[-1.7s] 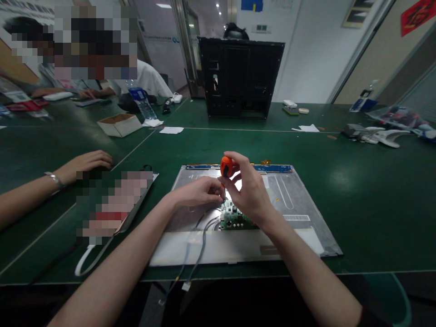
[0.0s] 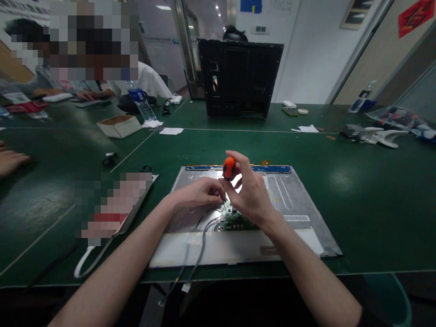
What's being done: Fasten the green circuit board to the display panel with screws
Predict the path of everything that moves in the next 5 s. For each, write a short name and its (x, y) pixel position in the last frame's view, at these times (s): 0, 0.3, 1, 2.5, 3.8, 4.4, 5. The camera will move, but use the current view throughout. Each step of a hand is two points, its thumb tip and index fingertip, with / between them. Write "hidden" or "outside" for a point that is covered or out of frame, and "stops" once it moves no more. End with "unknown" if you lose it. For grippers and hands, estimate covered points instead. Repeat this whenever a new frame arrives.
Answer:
orange and black screwdriver: (229, 172) (231, 170) (243, 162) (242, 180) (235, 185) (236, 187) (231, 193)
left hand: (222, 202)/(221, 202) (223, 203)/(220, 203) (217, 187)/(218, 186) (219, 223)/(224, 229) (220, 229)/(224, 236) (217, 230)/(220, 229) (217, 229)/(221, 228)
right hand: (226, 181)/(226, 155) (227, 179)/(229, 153) (236, 170)/(245, 145) (232, 191)/(245, 161) (226, 199)/(235, 170) (227, 199)/(236, 169) (225, 206)/(230, 173)

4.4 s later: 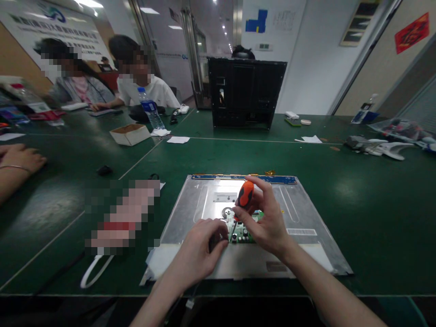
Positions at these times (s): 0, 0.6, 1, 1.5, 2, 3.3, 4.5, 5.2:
orange and black screwdriver: (244, 198) (239, 204) (236, 208) stops
right hand: (235, 210)/(244, 180) (233, 217)/(239, 185) (233, 225)/(236, 188) stops

